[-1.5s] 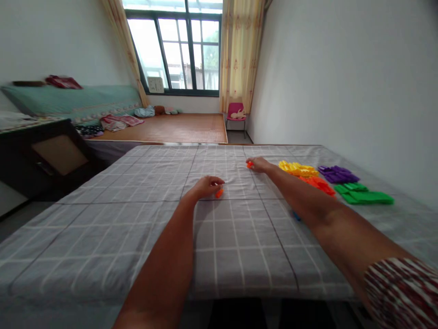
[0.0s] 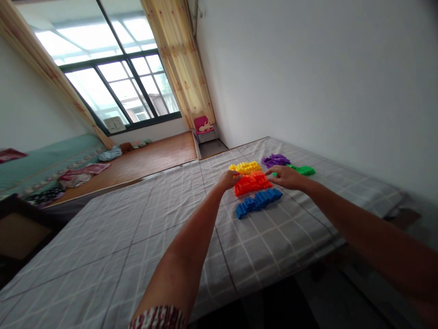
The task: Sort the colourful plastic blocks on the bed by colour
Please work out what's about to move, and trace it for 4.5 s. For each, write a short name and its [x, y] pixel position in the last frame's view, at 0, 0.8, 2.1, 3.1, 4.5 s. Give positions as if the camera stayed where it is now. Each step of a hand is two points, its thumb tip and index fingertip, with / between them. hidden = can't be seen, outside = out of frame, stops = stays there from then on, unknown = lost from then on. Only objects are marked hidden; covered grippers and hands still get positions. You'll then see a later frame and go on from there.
bunch of blue blocks: [259, 202] [259, 202] [259, 202] [242, 206] [133, 229]
bunch of green blocks: [301, 171] [301, 171] [301, 171] [268, 175] hidden
bunch of orange blocks: [253, 185] [253, 185] [253, 185] [239, 176] [178, 193]
left hand: [241, 176]/[240, 177] [229, 179]/[231, 178] [210, 174]/[207, 170] [252, 205]/[257, 196] [125, 222]/[130, 216]
right hand: [267, 179]/[265, 176] [307, 151]/[307, 156] unknown

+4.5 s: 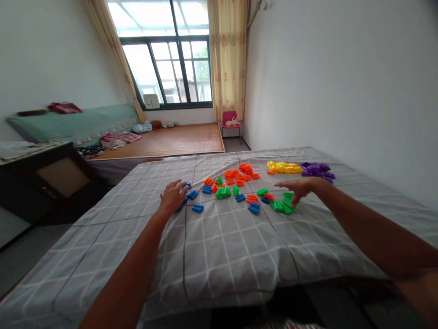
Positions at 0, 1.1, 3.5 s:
bunch of purple blocks: [317, 170] [313, 170] [256, 180]
left hand: [187, 187]/[187, 184] [294, 211]/[300, 207] [270, 201]/[271, 193]

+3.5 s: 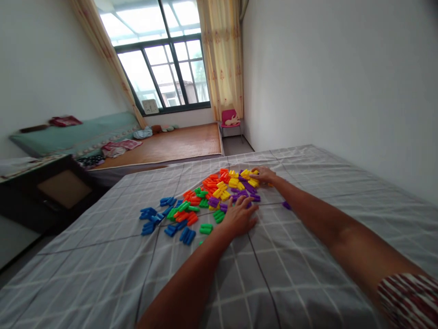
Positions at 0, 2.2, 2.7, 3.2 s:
pile of mixed colourful blocks: hidden [194, 212] [190, 215] [184, 221]
left hand: [256, 221]/[258, 210] [154, 205]/[159, 202] [154, 205]/[160, 201] [150, 206]/[156, 202]

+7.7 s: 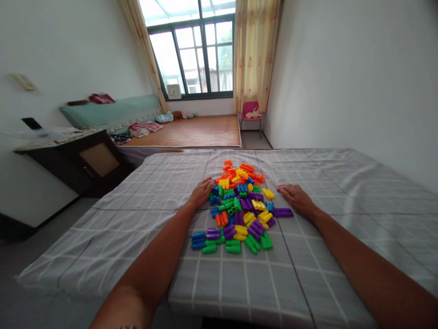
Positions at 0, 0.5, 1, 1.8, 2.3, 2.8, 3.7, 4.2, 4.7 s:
pile of mixed colourful blocks: [236, 207] [238, 208] [237, 206] [235, 204] [234, 196] [227, 194] [229, 200] [233, 203] [233, 203]
left hand: [213, 183]/[217, 182] [233, 201]/[236, 189] [230, 192]/[235, 187] [223, 184]/[227, 182] [257, 254]/[268, 245] [220, 198]/[223, 193] [213, 191]/[217, 187] [208, 184]/[207, 177] [200, 180]/[205, 177]
right hand: [281, 191]/[275, 191] [277, 223]/[265, 203] [276, 198]/[270, 190] [262, 205]/[255, 194] [263, 203]/[257, 191] [257, 202]/[250, 198] [251, 197]/[245, 198] [266, 205]/[258, 185] [244, 184]/[240, 182]

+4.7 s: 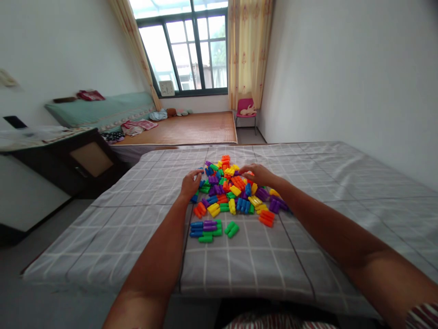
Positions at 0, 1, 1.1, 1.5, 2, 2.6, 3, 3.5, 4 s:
orange plastic block: hidden hidden [256, 176] [286, 161] [291, 171] [293, 164] [294, 166] stops
left hand: [201, 174]/[204, 172] [214, 175]/[217, 172] [206, 172]/[209, 170] [191, 171]/[194, 170] [190, 174]/[192, 173] [193, 176]/[195, 176] stops
right hand: [243, 177]/[239, 175] [252, 169]/[254, 170] [254, 179]/[254, 176] [283, 166]/[281, 161] [306, 163]/[302, 164] [292, 169]/[289, 162] [291, 170]/[292, 165] [293, 170]/[294, 165] [300, 162]/[297, 165]

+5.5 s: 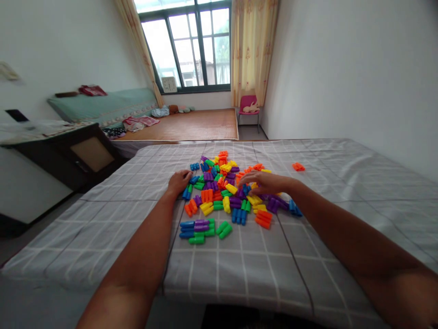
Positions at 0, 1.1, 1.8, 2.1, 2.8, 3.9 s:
blue plastic block: [244, 188] [289, 152] [285, 156] stops
orange plastic block: hidden [248, 171] [248, 171] [248, 171] [248, 171] [312, 162]
right hand: [251, 195]/[242, 188] [287, 157]/[285, 151] [290, 157]/[286, 150] [295, 165]/[293, 162] [286, 159]/[283, 155] [310, 168]/[303, 157]

